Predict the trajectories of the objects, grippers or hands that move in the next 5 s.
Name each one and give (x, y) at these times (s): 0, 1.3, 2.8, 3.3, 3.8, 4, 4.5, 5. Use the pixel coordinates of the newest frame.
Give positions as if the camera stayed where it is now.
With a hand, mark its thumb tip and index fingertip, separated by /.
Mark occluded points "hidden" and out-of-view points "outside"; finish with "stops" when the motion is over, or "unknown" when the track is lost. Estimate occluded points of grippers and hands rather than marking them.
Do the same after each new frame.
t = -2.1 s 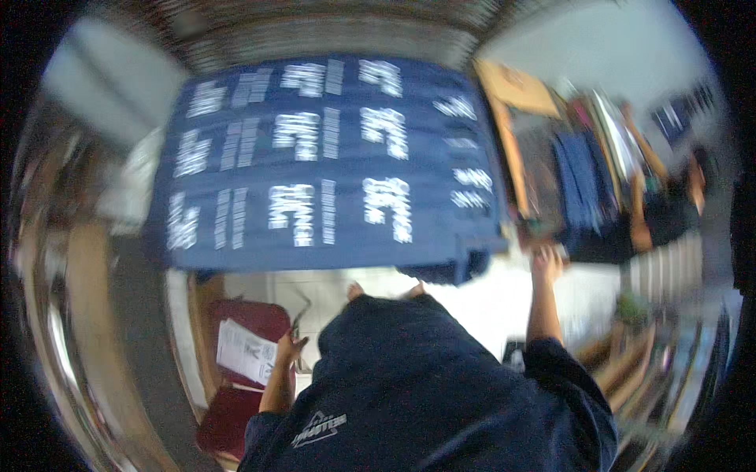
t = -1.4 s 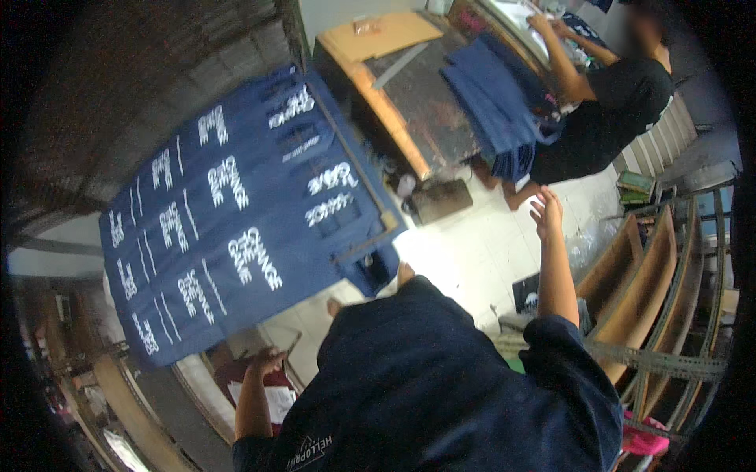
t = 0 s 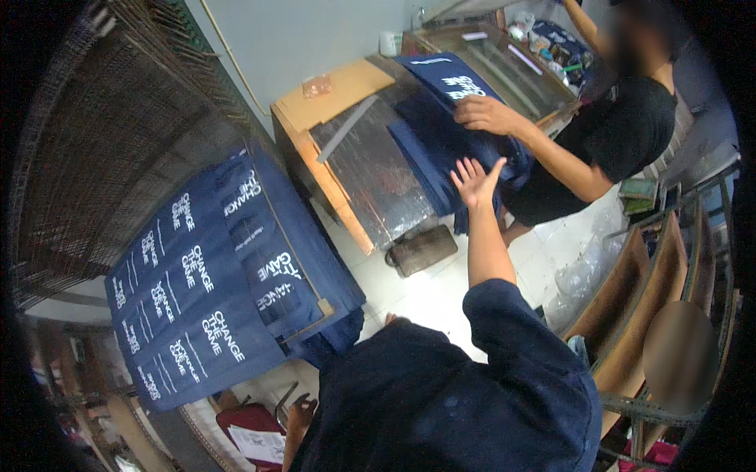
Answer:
navy printed tote bag: (455, 85) (326, 272) (240, 194) (234, 193) stops
left hand: (315, 401)/(308, 393) (190, 318)/(195, 276) (281, 391)/(268, 384) (279, 394)/(266, 386) (297, 420)/(290, 415) (301, 420)/(295, 414) (291, 383)/(288, 377) (283, 398)/(279, 394)
right hand: (502, 161)/(469, 161) (317, 333)/(314, 294) (283, 200)/(285, 182) (287, 202)/(291, 183) (304, 209)/(318, 191) (377, 248)/(393, 234) (446, 387)/(452, 380) (400, 310)/(403, 293)

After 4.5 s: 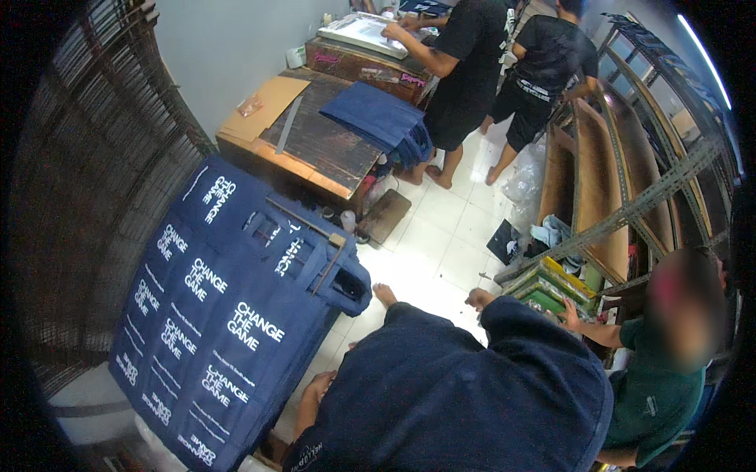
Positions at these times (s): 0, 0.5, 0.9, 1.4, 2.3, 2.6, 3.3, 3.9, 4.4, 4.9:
navy printed tote bag: hidden hidden (405, 38) (352, 112) (275, 231) (282, 249) (284, 246) (281, 252) stops
wire drying rack shelf: hidden hidden hidden hidden hidden hidden hidden hidden (81, 214) (110, 228)
left hand: (331, 374)/(326, 372) (331, 395)/(325, 394) (345, 385)/(339, 384) (346, 342)/(335, 343) (278, 280)/(270, 272) (297, 303)/(275, 297) (299, 302)/(277, 296) (154, 240)/(119, 231) unknown
right hand: (468, 304)/(469, 297) (395, 239)/(390, 228) (395, 193)/(393, 197) (375, 131)/(366, 139) (350, 213)/(336, 217) (350, 234)/(343, 225) (352, 228)/(349, 220) (391, 210)/(393, 208) (460, 249)/(460, 251) (429, 242)/(431, 240)

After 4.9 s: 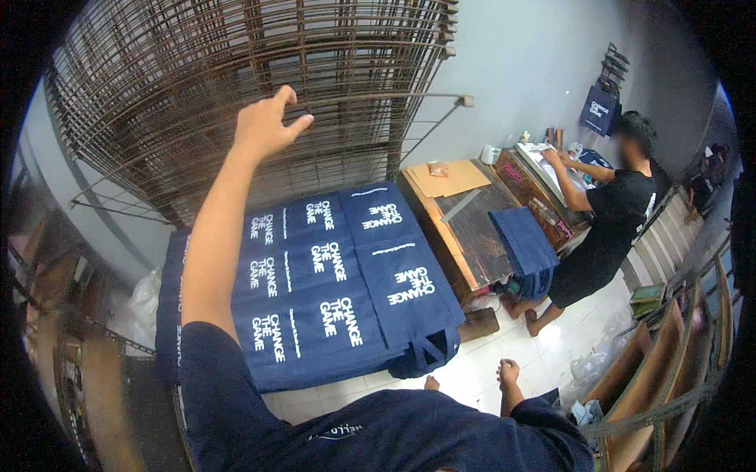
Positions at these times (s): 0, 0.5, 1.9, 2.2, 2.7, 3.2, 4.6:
wire drying rack shelf: (278, 159) (299, 277) (288, 288) stops
navy printed tote bag: hidden hidden (508, 222) (495, 215) (429, 261) (216, 258) (193, 248)
left hand: (309, 119)/(289, 105) (351, 343)/(341, 339) (397, 393)/(385, 388) (423, 313)/(391, 296) (387, 200)/(368, 197) (174, 225)/(181, 219) (280, 471)/outside
right hand: (500, 360)/(501, 360) (492, 365)/(493, 365) (512, 238)/(509, 242) (490, 178)/(479, 162) (456, 148)/(442, 120) (309, 283)/(300, 277) (227, 246)/(235, 234)

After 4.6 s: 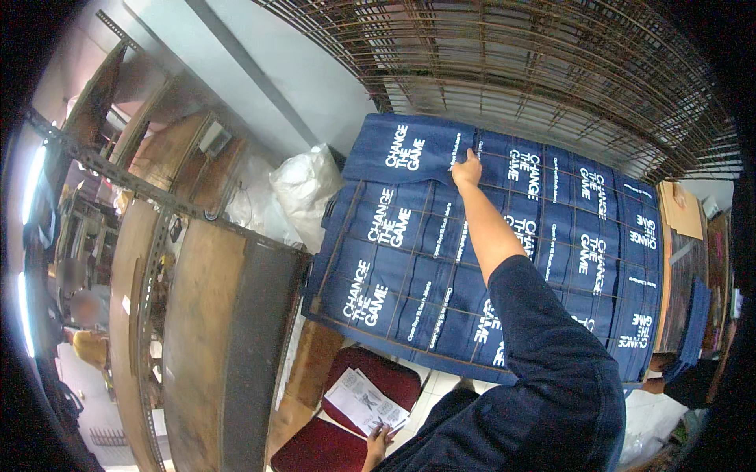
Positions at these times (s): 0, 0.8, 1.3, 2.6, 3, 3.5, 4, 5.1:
navy printed tote bag: hidden hidden hidden hidden hidden (694, 305) (656, 355) (524, 165)
left hand: (386, 427)/(383, 425) (383, 423)/(384, 421) (394, 415)/(390, 412) (482, 409)/(472, 407) (474, 422)/(464, 418) (596, 402)/(592, 386) (578, 325)/(599, 317) (462, 179)/(456, 169)
right hand: (457, 162)/(470, 150) (456, 161)/(471, 146) (532, 178)/(539, 159) (689, 358)/(682, 348) (704, 355)/(693, 336) (701, 333)/(699, 333) (685, 373)/(687, 349) (573, 205)/(588, 195)

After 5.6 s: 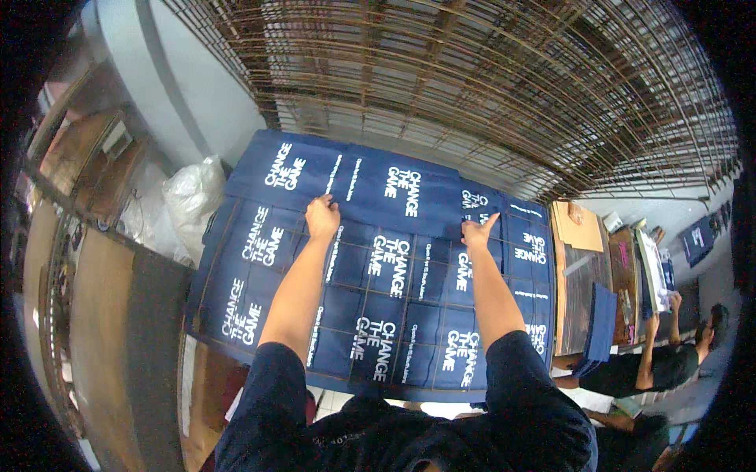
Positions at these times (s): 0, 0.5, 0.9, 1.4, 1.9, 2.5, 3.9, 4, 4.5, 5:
navy printed tote bag: hidden hidden hidden hidden hidden hidden (597, 373) (591, 387) (534, 253) (474, 211)
left hand: (335, 205)/(329, 195) (336, 216)/(323, 199) (351, 341)/(337, 322) (443, 387)/(438, 366) (492, 414)/(493, 397) (493, 422)/(493, 406) (509, 369)/(547, 364) (510, 375)/(536, 372) (470, 270)/(469, 235) (421, 218)/(417, 211)
right hand: (463, 224)/(498, 216) (484, 232)/(508, 232) (550, 310)/(566, 308) (574, 362)/(580, 361) (508, 414)/(509, 411) (568, 361)/(561, 360) (623, 393)/(626, 377) (624, 400)/(624, 381) (592, 276)/(591, 268) (519, 242)/(532, 230)

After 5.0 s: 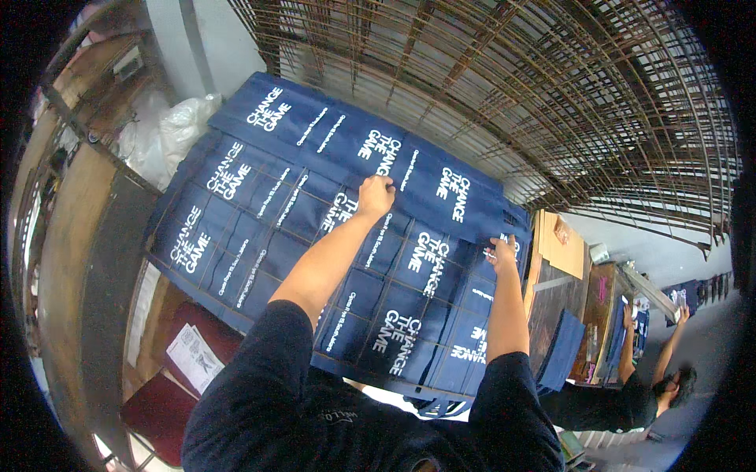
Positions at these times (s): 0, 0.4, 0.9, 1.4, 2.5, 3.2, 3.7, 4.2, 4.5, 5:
navy printed tote bag: hidden hidden hidden hidden hidden hidden (614, 349) (549, 332) (579, 341) (509, 338)
left hand: (391, 187)/(390, 181) (391, 190)/(391, 181) (381, 205)/(376, 187) (295, 316)/(285, 295) (251, 380)/(260, 370) (308, 393)/(309, 372) (272, 375)/(272, 374) (281, 402)/(274, 391) (449, 404)/(457, 370) (548, 397)/(550, 357)
right hand: (492, 241)/(510, 233) (490, 247)/(510, 241) (489, 249)/(511, 245) (539, 310)/(551, 304) (490, 389)/(487, 385) (507, 404)/(500, 400) (564, 390)/(548, 381) (538, 350)/(537, 350) (590, 342)/(594, 322) (613, 337)/(624, 294)

